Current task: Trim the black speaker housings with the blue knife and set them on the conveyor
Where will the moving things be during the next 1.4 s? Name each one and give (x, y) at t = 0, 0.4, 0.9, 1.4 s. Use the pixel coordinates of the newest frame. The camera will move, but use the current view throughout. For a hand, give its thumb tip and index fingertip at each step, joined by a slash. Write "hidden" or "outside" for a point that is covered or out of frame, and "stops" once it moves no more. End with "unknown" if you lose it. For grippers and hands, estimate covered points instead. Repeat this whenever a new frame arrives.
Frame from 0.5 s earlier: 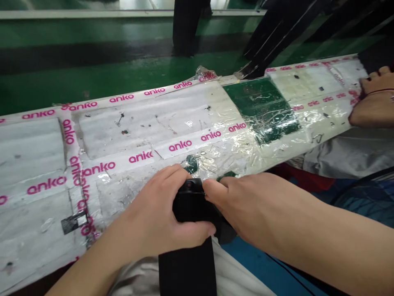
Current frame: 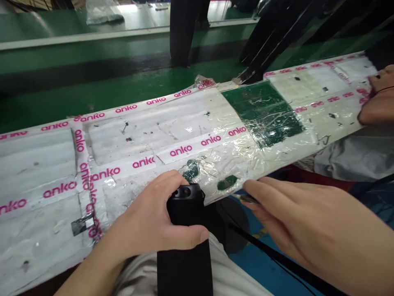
black speaker housing: (185, 238) (190, 233) (205, 236) (208, 232)
blue utility knife: (249, 198) (225, 203) (230, 202) hidden
left hand: (199, 226)/(183, 207) (207, 239)/(195, 184) (224, 235)/(206, 204) (211, 243)/(193, 188)
right hand: (262, 200)/(247, 205) (205, 201)/(205, 192) (223, 201)/(210, 189) (222, 208)/(201, 190)

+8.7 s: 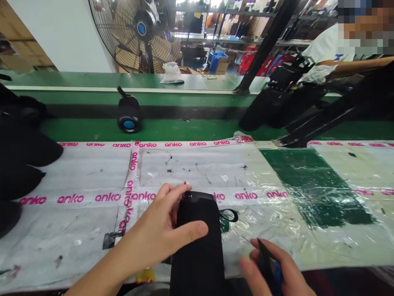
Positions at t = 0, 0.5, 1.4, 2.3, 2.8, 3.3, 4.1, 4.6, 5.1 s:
black speaker housing: (198, 247) (200, 246) (183, 291) (197, 294) outside (187, 295) (190, 290) (199, 291) outside
blue utility knife: hidden hidden (214, 289) (226, 267) (231, 280) outside (225, 277) (218, 267) outside
left hand: (202, 225)/(191, 187) (212, 258)/(191, 202) outside/(195, 251) outside/(210, 255) outside/(202, 263) outside/(194, 253) outside/(200, 267) (207, 292)/(206, 259) outside/(210, 265)

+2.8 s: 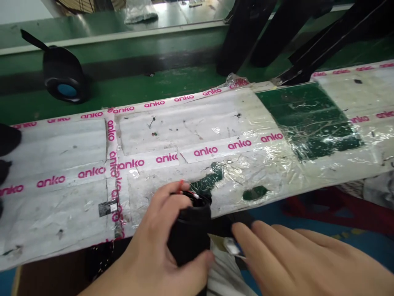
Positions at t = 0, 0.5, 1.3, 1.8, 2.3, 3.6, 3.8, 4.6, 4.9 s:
black speaker housing: (190, 238) (182, 239) (185, 234) (193, 233) (184, 248) (200, 235) (200, 234) (204, 242) (206, 242)
blue utility knife: (223, 218) (229, 230) (217, 217) (211, 211) (248, 227) (225, 220) (224, 215) (249, 229) (261, 236)
left hand: (193, 242)/(193, 211) (192, 246)/(185, 205) (189, 249)/(193, 215) (200, 232)/(197, 207) (198, 246)/(202, 211) (222, 266)/(212, 220) (223, 258)/(207, 218) (227, 250)/(206, 222) (229, 252)/(209, 218)

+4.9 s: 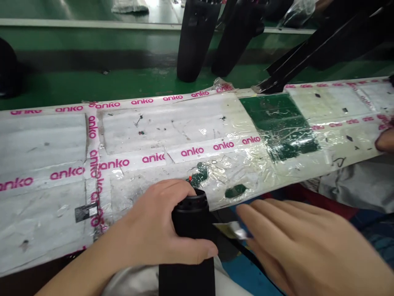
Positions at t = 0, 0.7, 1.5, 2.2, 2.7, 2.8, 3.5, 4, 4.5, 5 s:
black speaker housing: (190, 240) (198, 237) (197, 245) (209, 245) (210, 243) (211, 243) (207, 253) (154, 261) (156, 234) (159, 225)
blue utility knife: (239, 231) (216, 217) (260, 222) (235, 229) (233, 226) (233, 226) (227, 210) (206, 231) (183, 214) (180, 218)
left hand: (211, 248)/(193, 217) (216, 249)/(192, 221) (199, 270)/(209, 213) (231, 277)/(219, 215) (225, 271)/(222, 211) (224, 272)/(222, 210) (224, 249)/(208, 214) (172, 230)/(161, 210) (168, 228)/(163, 204) (167, 226)/(159, 206)
right hand: (252, 222)/(235, 220) (239, 217)/(222, 216) (273, 216)/(263, 220) (245, 221)/(234, 215) (251, 219)/(234, 217) (255, 223)/(239, 222) (234, 205)/(235, 217) (216, 224)/(198, 214) (204, 216)/(181, 200) (205, 218)/(179, 203)

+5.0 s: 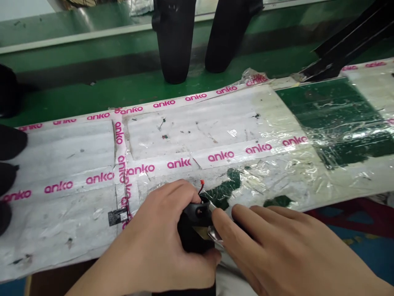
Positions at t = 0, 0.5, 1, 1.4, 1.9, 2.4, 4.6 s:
black speaker housing: (193, 243) (194, 240) (193, 237) (192, 240) (189, 238) (188, 236) (190, 249)
blue utility knife: (215, 234) (214, 233) (217, 227) (211, 218) (219, 225) (215, 230) (248, 244)
left hand: (202, 244)/(193, 221) (203, 244)/(193, 219) (192, 241)/(197, 215) (199, 236)/(197, 221) (196, 238)/(191, 215) (194, 240)/(189, 218) (205, 229)/(191, 214)
right hand: (245, 238)/(213, 218) (246, 239)/(216, 220) (253, 239)/(219, 218) (238, 230)/(225, 227) (232, 222)/(215, 210) (232, 223)/(212, 215) (209, 279)/(222, 207)

